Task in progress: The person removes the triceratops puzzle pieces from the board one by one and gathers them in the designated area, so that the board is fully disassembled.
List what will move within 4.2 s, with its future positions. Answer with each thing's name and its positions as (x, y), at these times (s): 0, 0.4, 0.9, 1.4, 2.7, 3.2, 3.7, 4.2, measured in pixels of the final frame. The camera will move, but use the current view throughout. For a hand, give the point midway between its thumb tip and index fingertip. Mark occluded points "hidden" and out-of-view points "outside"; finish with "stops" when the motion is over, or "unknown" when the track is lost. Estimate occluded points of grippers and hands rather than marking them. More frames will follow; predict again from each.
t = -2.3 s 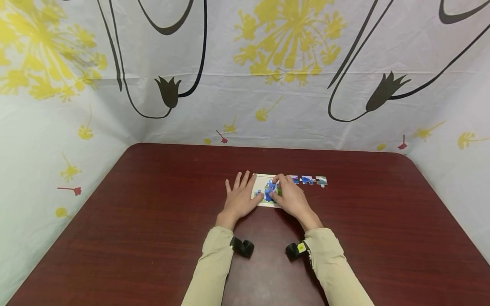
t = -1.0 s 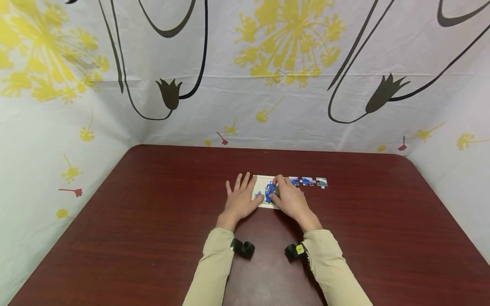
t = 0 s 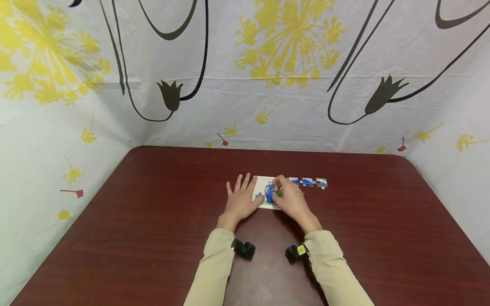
dark blue puzzle piece: (270, 189) (270, 189) (272, 188) (273, 186) (313, 192) (312, 197) stops
right hand: (277, 190) (277, 190) (278, 189) (280, 187) (320, 192) (319, 196) (318, 195) (311, 191)

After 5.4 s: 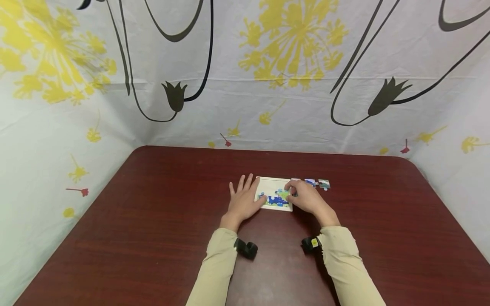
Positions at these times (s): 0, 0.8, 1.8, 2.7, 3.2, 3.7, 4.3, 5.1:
light green puzzle piece: (283, 194) (284, 192) (304, 186) (326, 190) (328, 193) stops
right hand: (290, 194) (291, 193) (312, 187) (333, 191) (335, 194) (335, 195) (334, 196) (318, 188)

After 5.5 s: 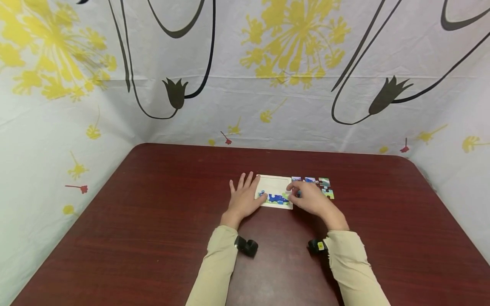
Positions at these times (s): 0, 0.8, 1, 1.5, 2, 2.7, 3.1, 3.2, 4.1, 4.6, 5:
right hand: (292, 194) (275, 199) stops

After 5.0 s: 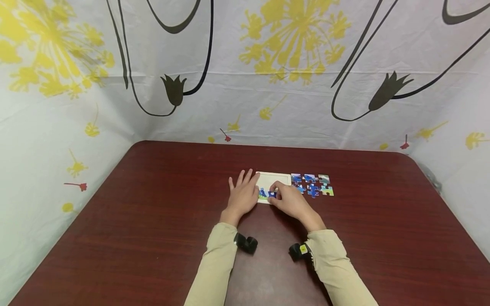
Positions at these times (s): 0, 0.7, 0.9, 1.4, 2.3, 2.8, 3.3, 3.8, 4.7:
blue and green corner puzzle piece: (263, 194) (263, 194) (263, 194) (264, 194) (263, 193) (263, 193) (263, 194) (265, 194) (293, 196)
right hand: (274, 196) (274, 194) (270, 194) (271, 194) (272, 194) (269, 196) (269, 196) (272, 196) (303, 199)

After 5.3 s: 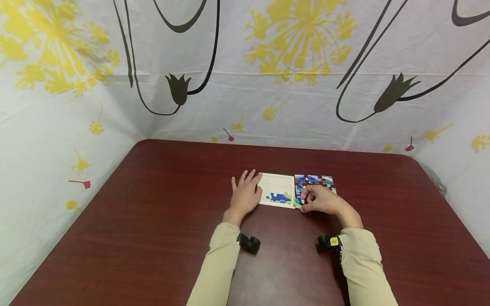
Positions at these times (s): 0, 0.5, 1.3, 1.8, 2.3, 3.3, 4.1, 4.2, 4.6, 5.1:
right hand: (306, 205) (306, 205) (306, 205) (307, 204) (308, 196) (303, 196) (293, 201) (292, 200) (282, 197) (282, 198)

